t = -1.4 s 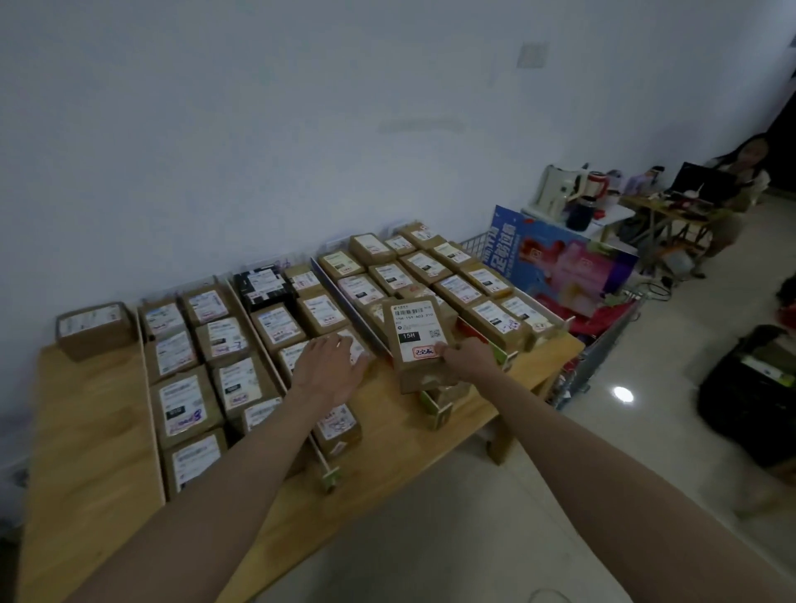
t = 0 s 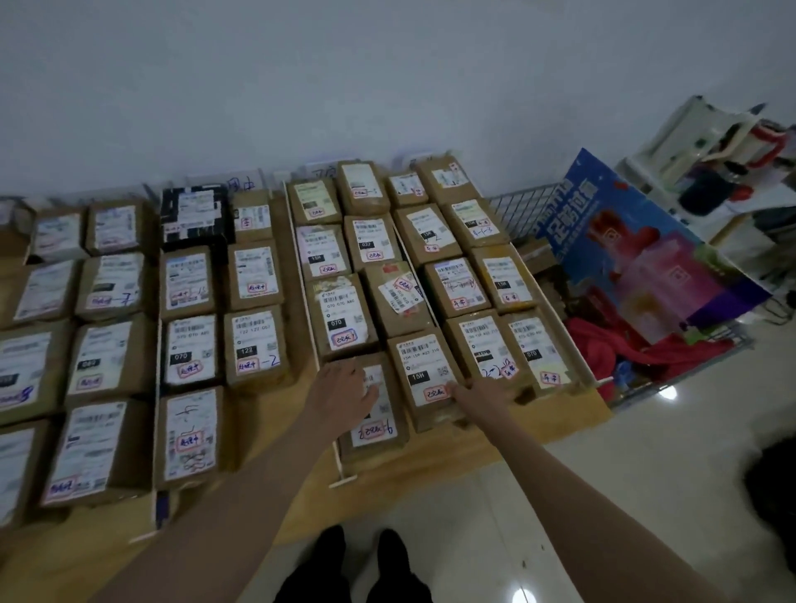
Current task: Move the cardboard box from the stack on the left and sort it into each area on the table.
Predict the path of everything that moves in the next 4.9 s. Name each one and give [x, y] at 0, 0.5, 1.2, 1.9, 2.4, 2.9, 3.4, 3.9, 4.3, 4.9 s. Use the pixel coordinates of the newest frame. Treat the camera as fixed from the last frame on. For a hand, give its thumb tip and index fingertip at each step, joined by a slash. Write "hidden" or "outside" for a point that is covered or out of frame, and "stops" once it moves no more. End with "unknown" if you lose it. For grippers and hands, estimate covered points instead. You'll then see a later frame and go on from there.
brown cardboard box with white label and red-outlined sticker: [7, 221] [7, 221] [7, 221] [7, 221] [7, 221] [7, 221] outside outside outside outside
left hand: [376, 380]/[359, 376] [379, 390]/[362, 381] [188, 335]/[168, 311] outside outside outside outside outside outside outside
right hand: [448, 381]/[457, 399] [445, 391]/[452, 406] [309, 319]/[321, 286] outside outside outside outside outside outside outside

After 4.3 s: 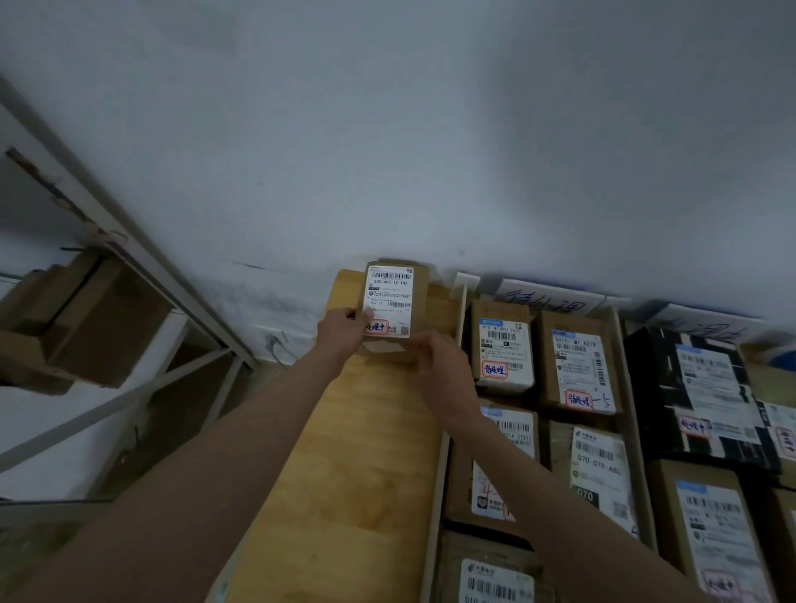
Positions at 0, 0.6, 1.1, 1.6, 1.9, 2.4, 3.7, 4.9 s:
brown cardboard box with white label and red-outlined sticker: [393, 305] [380, 321] [361, 358] outside outside outside outside outside
left hand: [369, 308]/[367, 315] [352, 323]/[350, 337] [313, 388]/[312, 398] outside outside unknown
right hand: [426, 359]/[411, 338] [470, 369]/[468, 344] [542, 455]/[544, 419] outside unknown

